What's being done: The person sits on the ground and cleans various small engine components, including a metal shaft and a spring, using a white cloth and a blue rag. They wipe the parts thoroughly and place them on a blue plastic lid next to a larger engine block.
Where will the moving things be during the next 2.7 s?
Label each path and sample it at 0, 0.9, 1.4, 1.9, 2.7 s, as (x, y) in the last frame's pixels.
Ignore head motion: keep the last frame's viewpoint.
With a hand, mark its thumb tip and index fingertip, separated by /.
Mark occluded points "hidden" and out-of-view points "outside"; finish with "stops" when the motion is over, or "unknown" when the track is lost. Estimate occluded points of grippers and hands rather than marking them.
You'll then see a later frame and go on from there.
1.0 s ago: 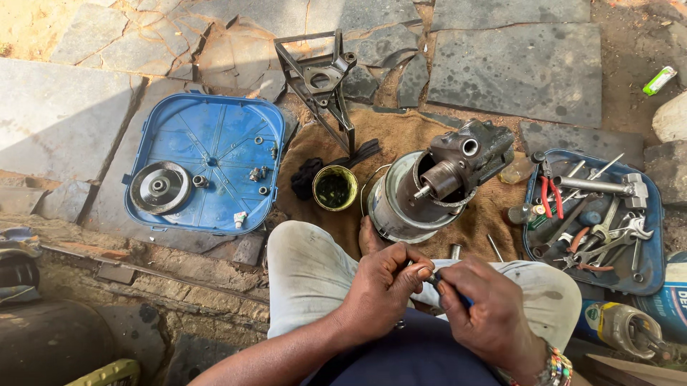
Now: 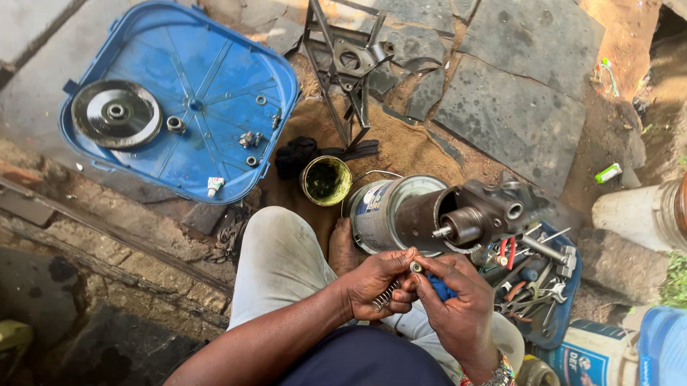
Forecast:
small metal shaft: (415, 268) (429, 244) (423, 252) (423, 263) (414, 271)
metal coil spring: (384, 296) (388, 274) hidden hidden hidden
blue rag: (442, 288) (444, 270) (455, 271) (449, 284) hidden
left hand: (409, 248)/(416, 265) (413, 235)/(428, 242) (417, 260)/(420, 248) (420, 274)/(426, 259) (408, 278)/(396, 269)
right hand: (420, 277)/(421, 256) (431, 253)/(432, 236) (431, 262)/(433, 245) (428, 274)/(428, 256) (423, 285)/(420, 273)

